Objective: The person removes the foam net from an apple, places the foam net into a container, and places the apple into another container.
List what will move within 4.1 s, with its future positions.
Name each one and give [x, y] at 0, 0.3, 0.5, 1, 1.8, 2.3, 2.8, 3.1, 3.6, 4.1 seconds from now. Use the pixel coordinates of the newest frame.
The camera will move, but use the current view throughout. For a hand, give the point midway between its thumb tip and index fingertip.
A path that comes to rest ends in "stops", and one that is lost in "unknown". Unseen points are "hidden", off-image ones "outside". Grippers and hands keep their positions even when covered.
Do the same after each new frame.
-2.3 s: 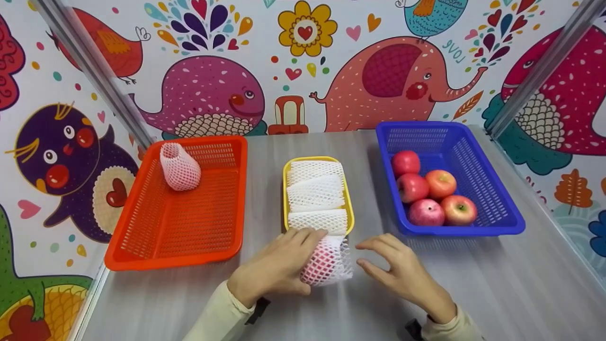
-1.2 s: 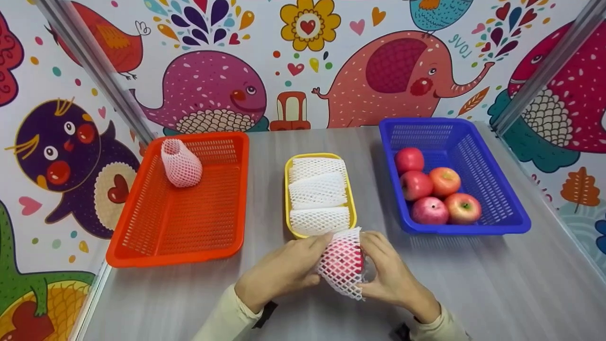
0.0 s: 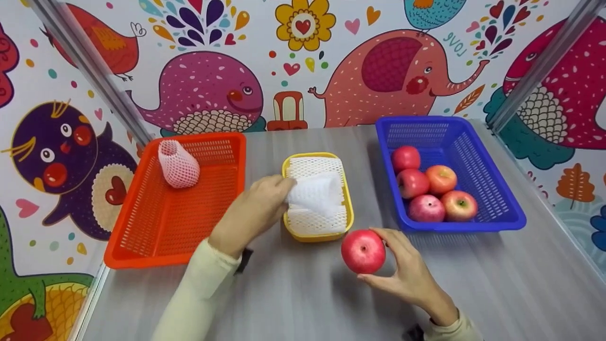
red apple: [363, 251] [362, 252] [362, 251] [363, 249] [370, 247] [403, 214] [438, 182] [433, 187] stops
white foam net: [315, 192] [316, 159] [318, 162] [319, 178] [308, 168] stops
left hand: [292, 199] [296, 166] [301, 166] [303, 193] [286, 236] [282, 252] [285, 262] [286, 263] [289, 262] [294, 261]
right hand: [363, 258] [362, 259] [362, 258] [363, 257] [371, 254] [403, 220] [442, 184] [445, 184] [424, 207] [390, 238]

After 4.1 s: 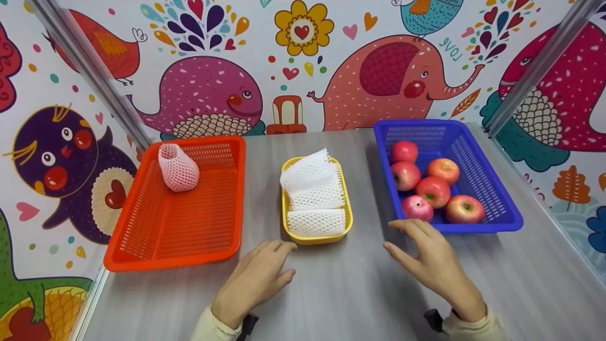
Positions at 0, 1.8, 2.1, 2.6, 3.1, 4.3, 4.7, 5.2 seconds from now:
red apple: [181, 174] hidden [184, 177] [200, 182] [249, 196] [329, 251] [341, 261] [352, 259]
white foam net: [178, 169] hidden [185, 176] [201, 181] [250, 196] [333, 252] [344, 264] [345, 260]
right hand: [388, 240] [404, 243] [401, 242] [393, 244] [390, 245] [356, 259] [349, 271] [358, 266]

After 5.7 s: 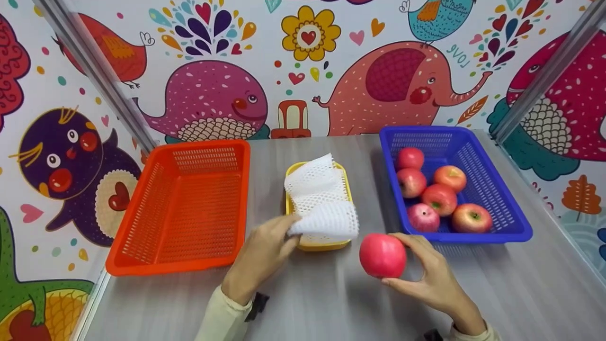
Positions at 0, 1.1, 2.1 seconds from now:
red apple: [383, 256] [385, 257] [455, 212]
left hand: [299, 232] [309, 228] [302, 250]
right hand: [386, 264] [388, 264] [454, 215]

